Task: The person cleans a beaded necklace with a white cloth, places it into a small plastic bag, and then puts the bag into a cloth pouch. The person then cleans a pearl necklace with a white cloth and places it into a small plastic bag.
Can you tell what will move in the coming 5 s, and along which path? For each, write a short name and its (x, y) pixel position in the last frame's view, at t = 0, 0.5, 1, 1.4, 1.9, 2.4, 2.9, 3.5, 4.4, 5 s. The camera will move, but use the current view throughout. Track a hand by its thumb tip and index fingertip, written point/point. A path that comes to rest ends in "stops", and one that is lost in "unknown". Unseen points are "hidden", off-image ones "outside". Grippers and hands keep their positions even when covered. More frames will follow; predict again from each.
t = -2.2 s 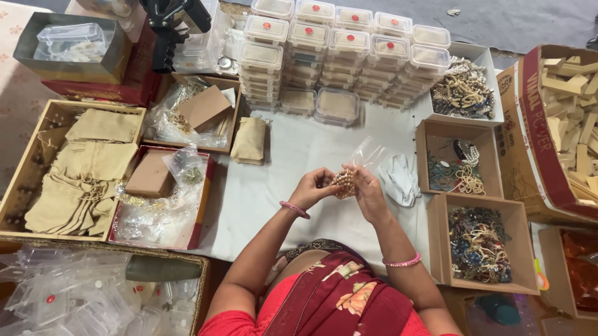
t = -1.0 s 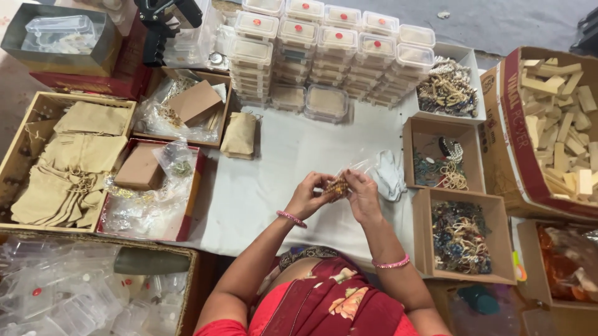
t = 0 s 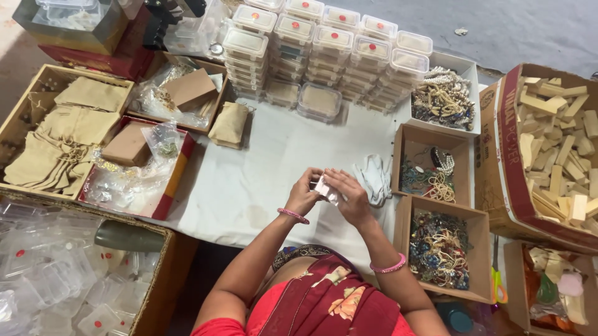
beaded necklace in small clear plastic bag: (326, 189) (293, 178) (279, 172) (268, 171) (265, 183) (272, 192) (295, 193) (313, 184) (313, 180) (307, 178)
beige cloth pouch: hidden hidden hidden hidden (98, 118) (108, 108) (291, 160) (296, 164) (297, 162) (295, 159)
left hand: (325, 187)/(327, 174) (296, 176)/(302, 166) (278, 179)/(279, 164) (263, 175)/(259, 158) (92, 122)/(83, 114) (104, 102)/(94, 98) (289, 187)/(292, 182) (293, 185)/(293, 182) (296, 183)/(296, 182) (303, 168)/(301, 168)
right hand: (332, 188)/(326, 174) (300, 188)/(293, 175) (287, 178)/(288, 163) (273, 179)/(270, 160) (273, 183)/(272, 168) (280, 192)/(281, 177) (302, 195)/(304, 181) (320, 185)/(323, 174) (318, 182)/(325, 172) (305, 187)/(309, 179)

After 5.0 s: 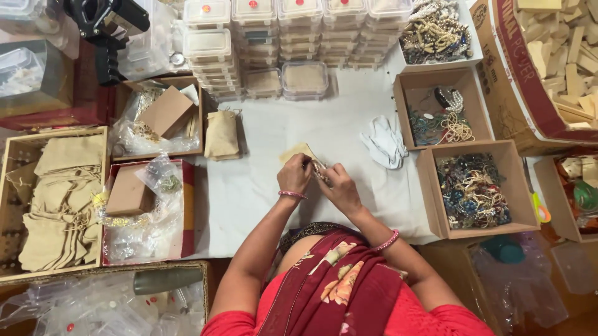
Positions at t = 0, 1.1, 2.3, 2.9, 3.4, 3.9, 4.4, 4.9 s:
beige cloth pouch: (299, 155) (320, 155) (316, 160) (314, 162) (314, 158) (309, 175) (314, 172) (316, 168)
left hand: (310, 161)/(308, 161) (317, 167)/(310, 155) (308, 185)/(305, 181) (308, 187)/(304, 183) (313, 178)/(312, 168) (303, 196)/(307, 186) (305, 167)/(299, 168) (310, 172)/(302, 164)
right hand: (320, 180)/(321, 171) (330, 173)/(330, 164) (322, 176)/(318, 166) (321, 173)/(316, 163) (327, 179)/(325, 164) (326, 191)/(321, 187) (318, 171)/(319, 167) (316, 180)/(322, 173)

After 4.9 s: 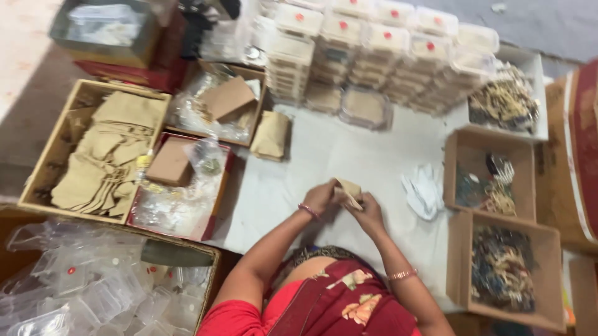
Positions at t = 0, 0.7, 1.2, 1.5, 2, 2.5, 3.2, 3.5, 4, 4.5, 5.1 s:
beige cloth pouch: (349, 192) (293, 148) (276, 127) (272, 123) (274, 124) (267, 128) (284, 118) (286, 117) (287, 108) (284, 108) (280, 104)
stack of filled beige cloth pouches: (270, 135) (270, 135) (270, 135) (270, 135) (270, 135) (267, 134) (283, 124) (285, 124) (286, 114) (282, 112) (280, 111)
left hand: (343, 194)/(337, 184) (294, 141)/(286, 143) (275, 118)/(270, 107) (285, 135)/(270, 114) (284, 137)/(276, 117) (270, 136)/(247, 154) (291, 124)/(291, 141) (292, 118)/(276, 148) (273, 110)/(273, 123) (310, 112)/(298, 102) (309, 166)/(298, 145)
right hand: (347, 204)/(354, 199) (348, 201)/(348, 193) (345, 214)/(343, 207) (344, 213)/(343, 208) (342, 214)/(341, 210) (346, 215)/(345, 212) (349, 213)/(347, 211) (348, 213)/(346, 210) (348, 214)/(347, 212) (348, 214)/(347, 212) (427, 176)/(427, 171)

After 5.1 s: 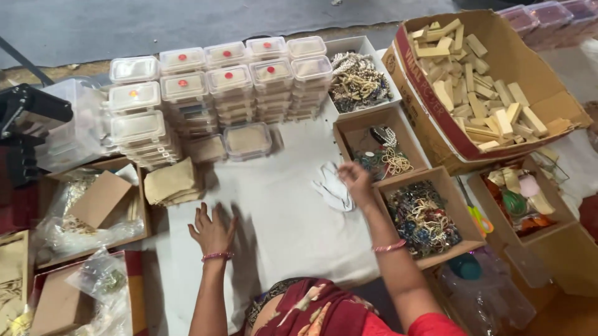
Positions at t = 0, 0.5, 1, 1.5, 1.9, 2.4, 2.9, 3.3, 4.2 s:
white cleaning cloth: (333, 188) (333, 188) (333, 188) (333, 188) (333, 188) (333, 188) (333, 188) (333, 188) (252, 218)
multi-strand pearl necklace: (348, 63) (348, 63) (348, 63) (354, 61) (350, 63) (373, 74) (379, 121) (286, 179) (288, 217)
tangle of cream bead strands: (357, 87) (357, 87) (357, 87) (364, 91) (370, 95) (379, 101) (376, 155) (372, 156) (364, 157)
left hand: (237, 219)/(217, 205) (249, 253)/(225, 221) (251, 254)/(229, 223) (248, 255)/(233, 227) (258, 262)/(235, 228) (246, 251)/(231, 223) (245, 250)/(231, 218) (241, 230)/(232, 214) (244, 239)/(242, 233)
right hand: (340, 173)/(338, 169) (379, 145)/(387, 133) (356, 108)/(361, 105) (356, 81)/(347, 68) (349, 86)/(345, 74) (384, 73)/(393, 61) (383, 103)/(387, 99) (314, 149)/(308, 147) (270, 224)/(261, 218)

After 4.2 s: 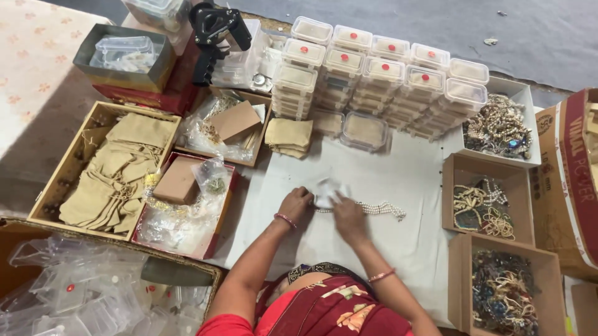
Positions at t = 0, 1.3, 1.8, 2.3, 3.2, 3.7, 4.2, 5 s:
white cleaning cloth: (330, 192) (378, 187) (420, 200) (351, 192) (404, 202) (405, 198) (408, 176) (385, 181)
multi-strand pearl necklace: (363, 209) (358, 203) (360, 201) (356, 202) (359, 201) (359, 200) (350, 203) (345, 200)
left hand: (311, 206)/(313, 200) (310, 199)/(306, 194) (309, 198)/(305, 194) (309, 197)/(305, 193) (314, 188)/(315, 185) (319, 187)/(321, 184) (304, 188)/(296, 190) (302, 189)/(296, 190)
right hand: (340, 206)/(335, 196) (368, 207)/(371, 198) (412, 216)/(409, 206) (365, 214)/(354, 197) (388, 218)/(398, 206) (398, 215)/(405, 211) (388, 192)/(399, 185) (383, 197)/(380, 183)

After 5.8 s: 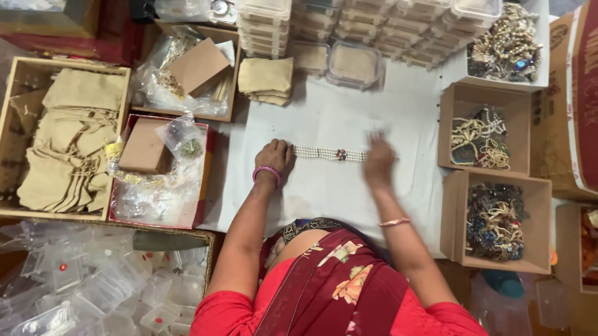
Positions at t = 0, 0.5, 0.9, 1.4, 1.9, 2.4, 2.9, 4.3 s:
white cleaning cloth: (378, 134) (371, 143) (372, 145) (306, 142) (391, 133) (384, 146) (330, 146) (391, 148)
right hand: (371, 152)/(369, 135) (363, 169)/(367, 147) (376, 167)/(371, 152) (320, 166)/(304, 150) (383, 155)/(380, 143) (381, 165)/(378, 152) (340, 167)/(327, 152) (386, 162)/(393, 149)

